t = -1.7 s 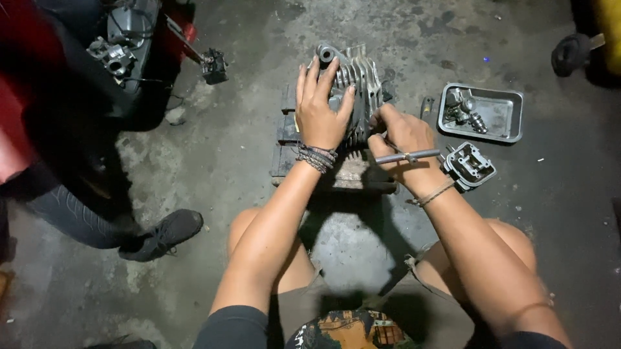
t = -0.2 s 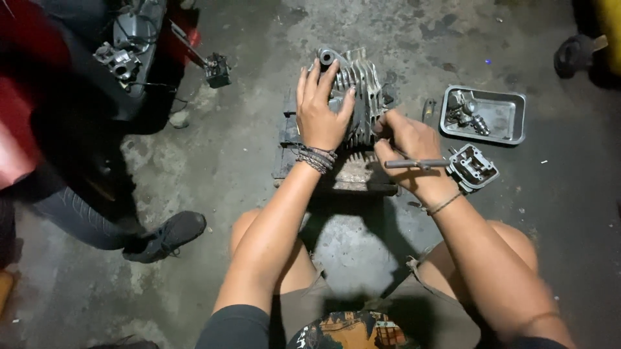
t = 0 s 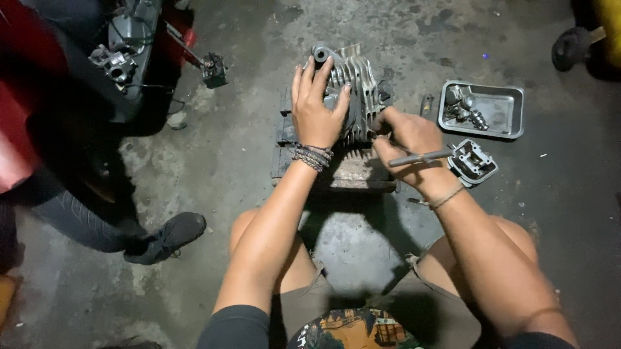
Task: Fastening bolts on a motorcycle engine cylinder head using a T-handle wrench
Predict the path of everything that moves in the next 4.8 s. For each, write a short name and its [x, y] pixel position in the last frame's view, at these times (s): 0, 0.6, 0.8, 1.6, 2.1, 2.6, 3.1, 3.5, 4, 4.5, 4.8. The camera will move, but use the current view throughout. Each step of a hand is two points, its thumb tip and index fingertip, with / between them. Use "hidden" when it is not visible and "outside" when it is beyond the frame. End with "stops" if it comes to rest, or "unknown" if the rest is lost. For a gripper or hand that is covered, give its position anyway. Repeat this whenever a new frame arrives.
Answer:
metal T-handle wrench: [409, 153] [411, 156] [421, 148] [415, 155] [405, 164] [402, 177] [401, 188] [402, 189] [406, 174] [412, 156] [418, 147]
right hand: [384, 141]/[381, 129] [387, 142]/[383, 135] [391, 138]/[387, 134] [389, 139]/[385, 131] [387, 144]/[380, 129] [384, 154]/[383, 140] [384, 156]/[381, 142] [384, 164]/[383, 148] [388, 146]/[383, 137] [385, 125]/[380, 116] [388, 127]/[384, 119]

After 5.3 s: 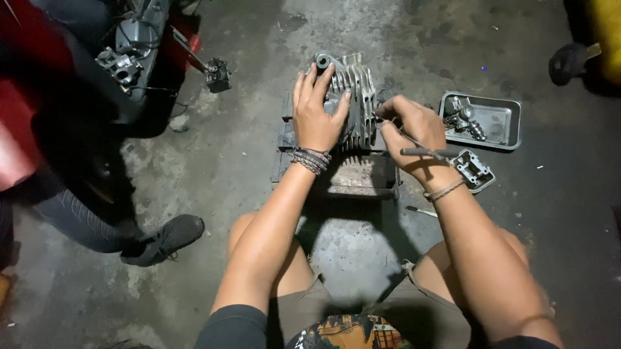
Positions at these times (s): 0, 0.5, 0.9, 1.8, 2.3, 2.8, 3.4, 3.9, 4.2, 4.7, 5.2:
metal T-handle wrench: [418, 143] [438, 133] [441, 125] [421, 143] [422, 144] [426, 141] [407, 159] [419, 160] [426, 152] [411, 158] [438, 134]
right hand: [388, 125]/[383, 115] [403, 125]/[391, 122] [402, 120]/[391, 117] [391, 124]/[385, 120] [392, 126]/[383, 120] [393, 122]/[387, 112] [387, 126]/[380, 116] [394, 126]/[389, 118] [395, 124]/[391, 119] [389, 128]/[382, 119] [398, 121]/[387, 117]

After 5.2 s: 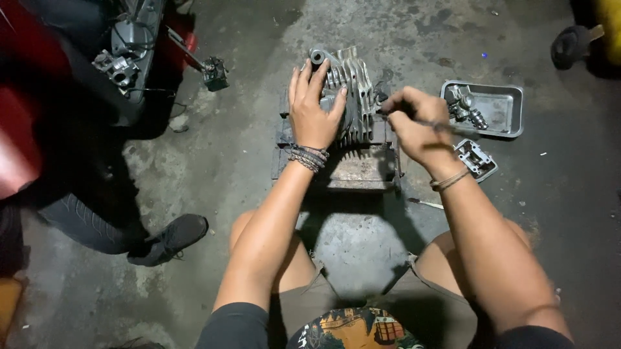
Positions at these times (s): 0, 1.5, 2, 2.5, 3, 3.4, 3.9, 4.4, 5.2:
metal T-handle wrench: [435, 125] [399, 156] [400, 157] [398, 158] [413, 148] [401, 156] [392, 161] [421, 140] [409, 101]
right hand: [394, 114]/[383, 109] [375, 129]/[369, 122] [374, 123]/[369, 113] [375, 131]/[370, 121] [381, 121]/[374, 112] [378, 126]/[373, 117] [371, 127]/[367, 116] [387, 109]/[381, 101] [388, 93]/[378, 89]

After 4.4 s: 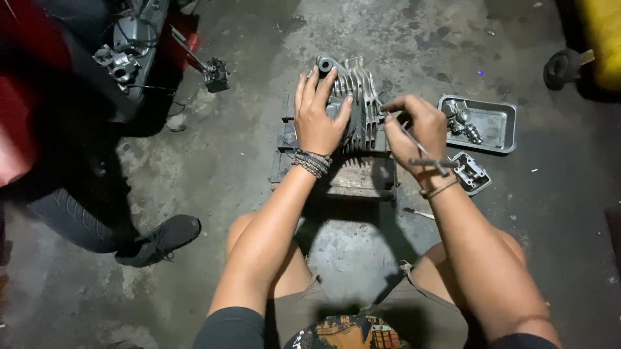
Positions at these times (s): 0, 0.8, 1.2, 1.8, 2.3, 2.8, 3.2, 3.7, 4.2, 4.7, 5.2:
metal T-handle wrench: [422, 150] [412, 112] [394, 102] [403, 104] [424, 133] [431, 134] [406, 141] [402, 145] [416, 124] [402, 140] [382, 146]
finned engine cylinder head: [348, 107] [346, 107] [342, 104] [348, 101] [340, 96] [336, 97] [334, 103] [330, 110] [331, 106] [330, 108] [331, 111]
left hand: [350, 97]/[335, 69] [349, 103]/[336, 71] [348, 99]/[335, 69] [346, 89]/[331, 61] [337, 84]/[322, 55] [327, 69]/[313, 54] [316, 66]/[302, 56] [301, 83]/[290, 77] [337, 111]/[299, 75] [331, 131]/[296, 78] [314, 99]/[300, 85]
right hand: [391, 118]/[385, 110] [391, 102]/[382, 98] [375, 89]/[373, 82] [389, 59]/[386, 49] [392, 108]/[392, 101] [395, 114]/[380, 109] [376, 107]/[367, 97] [367, 115]/[359, 103] [384, 106]/[372, 93] [372, 126]/[371, 105] [361, 122]/[365, 103]

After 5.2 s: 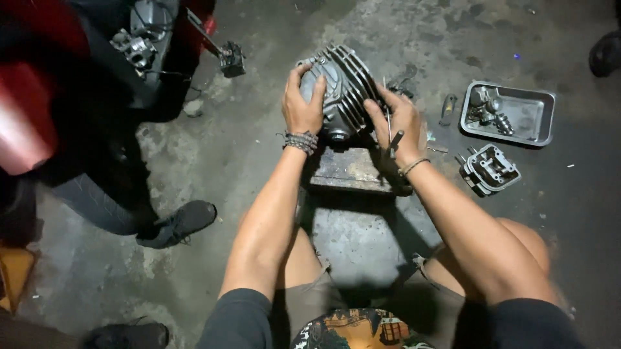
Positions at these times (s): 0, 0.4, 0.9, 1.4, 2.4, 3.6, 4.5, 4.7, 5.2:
metal T-handle wrench: [391, 130] [397, 121] [391, 141] [401, 149] [450, 117] [398, 151] [396, 166] [397, 156] [399, 159]
finned engine cylinder head: [340, 93] [349, 105] [353, 110] stops
left hand: [322, 80]/[309, 66] [303, 55]/[328, 73] [326, 68]/[322, 71] [348, 78]/[338, 59] [352, 78]/[340, 67] [352, 77]/[338, 66] [355, 78]/[341, 65] stops
right hand: [370, 104]/[376, 85] [380, 96]/[388, 82] [369, 116]/[377, 98] [387, 125]/[391, 97] [409, 85]/[399, 77] [384, 119]/[388, 116] [384, 123]/[384, 108] [387, 111]/[384, 95] [384, 116]/[382, 100]

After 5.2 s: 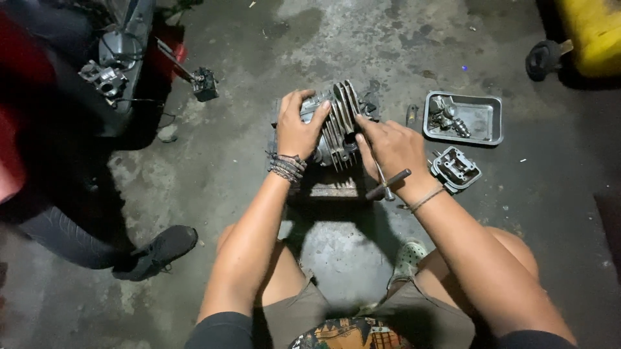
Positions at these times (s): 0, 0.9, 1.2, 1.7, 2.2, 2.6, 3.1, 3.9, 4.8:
right hand: [362, 134]/[358, 120] [366, 136]/[371, 140] [369, 139]/[386, 155] [369, 135]/[380, 145] [364, 135]/[374, 143] [365, 130]/[377, 140] [365, 128]/[375, 135] [372, 144]/[385, 155] [368, 134]/[379, 146]

